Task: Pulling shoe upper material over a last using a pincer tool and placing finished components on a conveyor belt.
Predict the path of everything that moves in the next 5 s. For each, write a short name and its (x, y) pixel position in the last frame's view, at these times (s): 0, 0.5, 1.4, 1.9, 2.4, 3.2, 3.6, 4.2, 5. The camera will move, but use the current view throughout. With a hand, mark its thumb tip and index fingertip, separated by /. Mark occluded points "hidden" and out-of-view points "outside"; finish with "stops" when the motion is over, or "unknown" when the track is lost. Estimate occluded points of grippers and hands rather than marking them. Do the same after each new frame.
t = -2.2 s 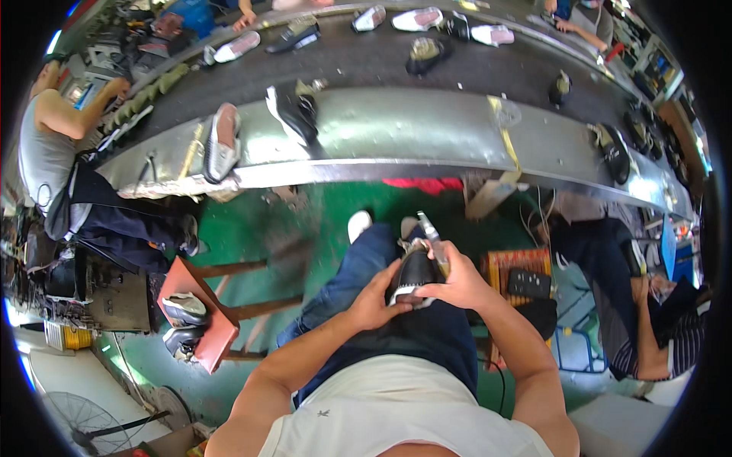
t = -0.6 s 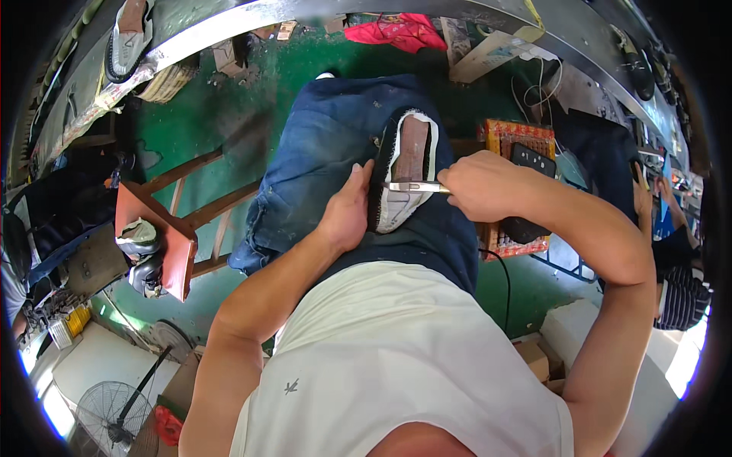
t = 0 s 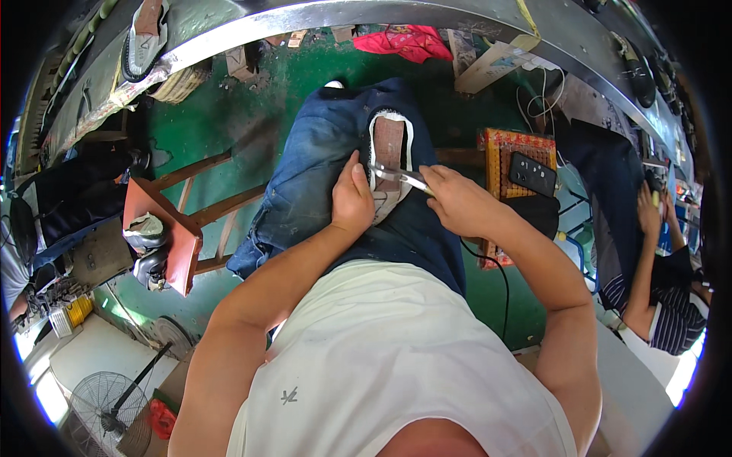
metal lasting pincers: (409, 178) (421, 139) (465, 187) (420, 197) (419, 194) (439, 171) (428, 141) (438, 170) (424, 159)
black shoe on last: (389, 163) (391, 165) (373, 136) (397, 184) (397, 173) (395, 173) (400, 168) (378, 37) outside
left hand: (360, 167)/(357, 152) (385, 186)/(386, 150) (387, 134)/(374, 97) (370, 179)/(370, 160) (384, 172)/(374, 145) (388, 176)/(397, 147) (389, 183)/(380, 147) (347, 39)/(347, 14) outside
right hand: (429, 203)/(421, 176) (429, 171)/(438, 175) (456, 209)/(454, 210) (438, 220)/(435, 198) (424, 216)/(427, 205) (435, 183)/(430, 194) (428, 155)/(438, 173) (443, 174)/(433, 189) (428, 162)/(419, 181)

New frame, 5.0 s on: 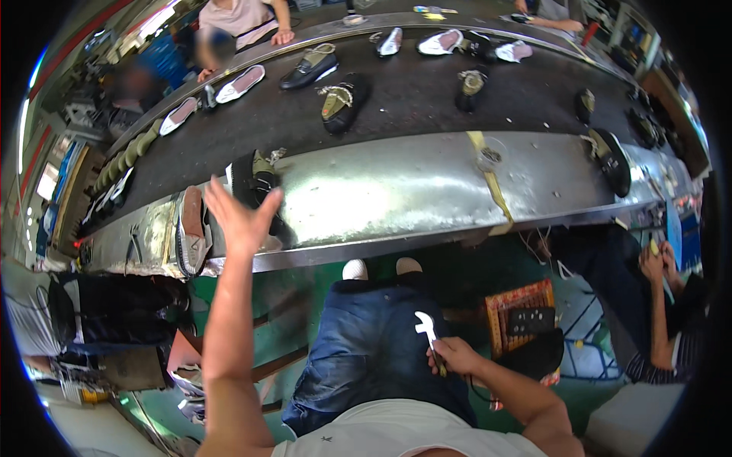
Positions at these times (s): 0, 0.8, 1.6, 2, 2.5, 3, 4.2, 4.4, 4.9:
metal lasting pincers: (431, 339) (453, 344) (413, 362) (409, 365) (458, 362) (429, 373) (422, 365) (413, 352) (411, 336)
black shoe on last: (256, 183) (392, 350) (389, 363) (386, 366) (383, 372) (408, 357) (403, 345) (404, 348) (406, 350)
left hand: (274, 186)/(226, 169) (394, 373)/(356, 323) (380, 337)/(383, 318) (376, 347)/(377, 322) (394, 404)/(359, 383) (394, 366)/(390, 345) (376, 353)/(379, 343) (389, 358)/(381, 340) (408, 370)/(399, 339)
right hand: (435, 342)/(429, 357) (444, 349)/(443, 354) (413, 381)/(410, 382) (414, 377)/(416, 368) (450, 389)/(445, 370) (438, 395)/(439, 385) (438, 383)/(437, 372) (431, 363)/(430, 347) (418, 349)/(431, 347)

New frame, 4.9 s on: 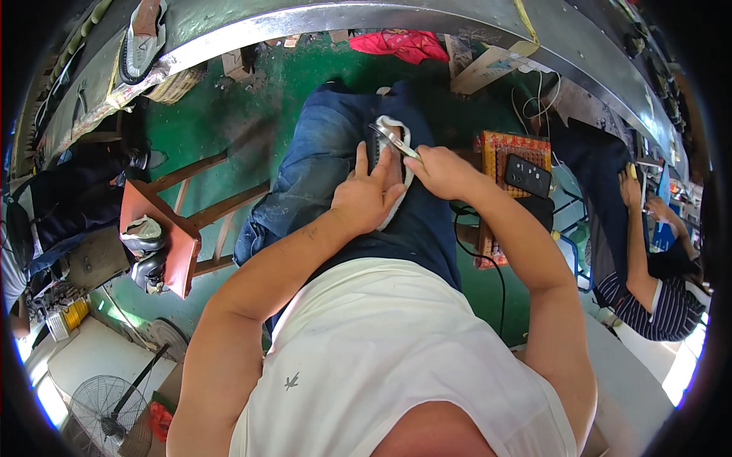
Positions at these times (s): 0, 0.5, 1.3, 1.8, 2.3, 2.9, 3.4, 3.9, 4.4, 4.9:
metal lasting pincers: (400, 145) (456, 165) (464, 163) (449, 180) (411, 197) (423, 190) (440, 176) (453, 166) outside (416, 12)
black shoe on last: (389, 169) (369, 151) (370, 145) (366, 186) (388, 193) (392, 186) (403, 189) (376, 177) outside outside
left hand: (392, 190)/(385, 149) (344, 176)/(337, 123) (346, 86)/(345, 85) (383, 107)/(377, 126) (361, 182)/(374, 180) (384, 191)/(373, 155) (401, 204)/(409, 172) (367, 197)/(364, 158) outside outside
right hand: (409, 160)/(422, 165) (450, 185)/(447, 186) (466, 191)/(444, 181) (450, 209)/(444, 198) (434, 225)/(438, 215) (428, 223)/(428, 217) (443, 185)/(434, 197) (457, 192)/(457, 190) (447, 2)/outside (447, 7)/outside

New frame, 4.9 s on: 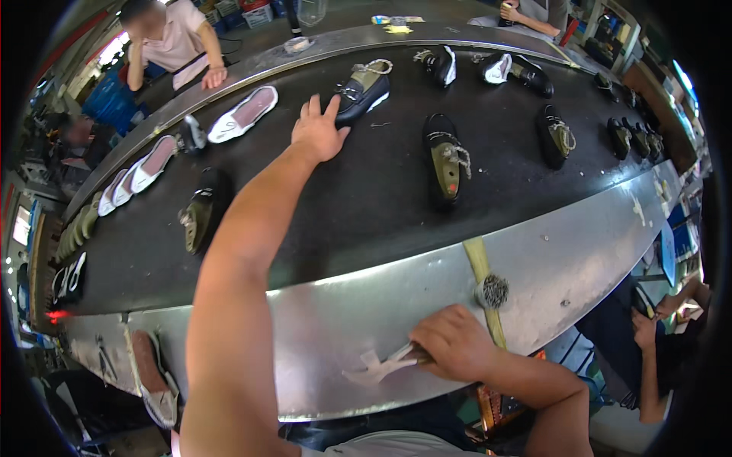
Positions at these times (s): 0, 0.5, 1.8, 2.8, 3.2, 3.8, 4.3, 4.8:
metal lasting pincers: (395, 362) (403, 339) outside outside outside stops
black shoe on last: (361, 93) (239, 162) outside outside outside outside outside outside
left hand: (344, 132)/(335, 98) (238, 158)/(262, 162) (369, 455)/(367, 434) outside outside outside outside (384, 455)/(352, 427)
right hand: (424, 362)/(418, 336) (416, 350)/(412, 327) outside (405, 454)/outside (417, 447)/(401, 456) outside outside outside/(401, 437)

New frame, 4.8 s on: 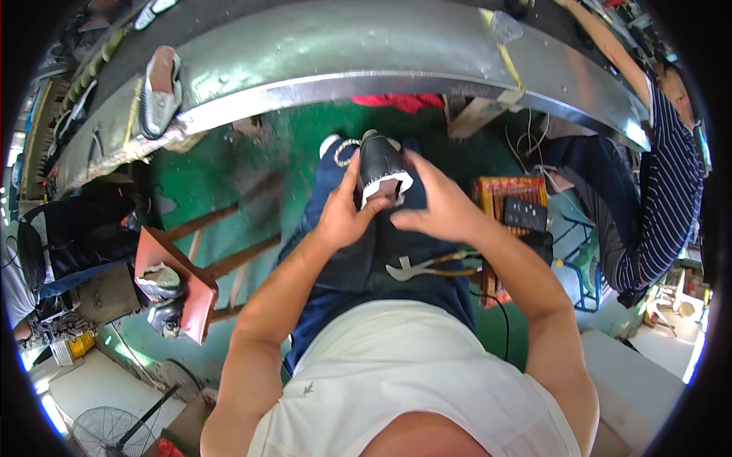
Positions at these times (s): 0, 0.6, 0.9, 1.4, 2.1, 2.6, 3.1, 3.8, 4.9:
metal lasting pincers: (426, 267) (448, 255) (414, 248) (417, 235) (420, 215) (430, 225) (459, 240) (437, 246) (434, 239)
black shoe on last: (382, 171) (390, 229) (399, 233) (393, 221) (400, 229) (399, 225) (392, 238) (408, 241) (403, 233)
left hand: (383, 204)/(354, 153) (376, 242)/(390, 224) (378, 267)/(381, 226) (362, 217)/(369, 216) (396, 243)/(399, 211) (384, 264)/(371, 215) (403, 229)/(394, 203) (393, 248)/(382, 216) (397, 242)/(405, 210)
right hand: (399, 223)/(410, 157) (458, 286)/(451, 276) (450, 259)/(435, 230) (431, 252)/(436, 239) (429, 222)/(434, 220) (438, 241)/(439, 249) (453, 261)/(449, 250) (459, 264)/(467, 256) (429, 256)/(433, 264)

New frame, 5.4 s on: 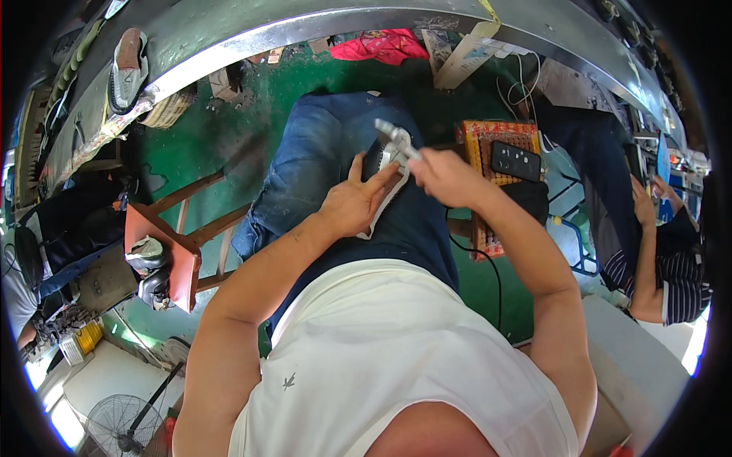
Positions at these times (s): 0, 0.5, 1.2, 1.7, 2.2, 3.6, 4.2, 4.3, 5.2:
metal lasting pincers: (405, 146) (409, 162) (408, 165) (416, 157) (398, 136) (372, 99) (364, 99) (364, 98) (379, 150)
black shoe on last: (385, 183) (381, 179) outside outside outside hidden hidden hidden hidden
black shoe on last: (127, 70) (127, 70) (127, 70) (127, 70) (158, 80) (359, 172) (355, 171) (357, 169) (350, 172)
left hand: (380, 191)/(390, 163) (375, 201)/(349, 156) outside outside (146, 50)/(157, 37) (341, 165)/(342, 150) (335, 157)/(332, 153) (334, 147)/(332, 138) (345, 158)/(331, 109)
right hand: (409, 162)/(421, 175) (408, 178)/(423, 185) (411, 175)/(412, 190) (424, 162)/(417, 182) (388, 170)/(396, 157) (356, 134)/(370, 114) (353, 137)/(368, 112) (350, 136)/(370, 113) (354, 205)/(378, 157)

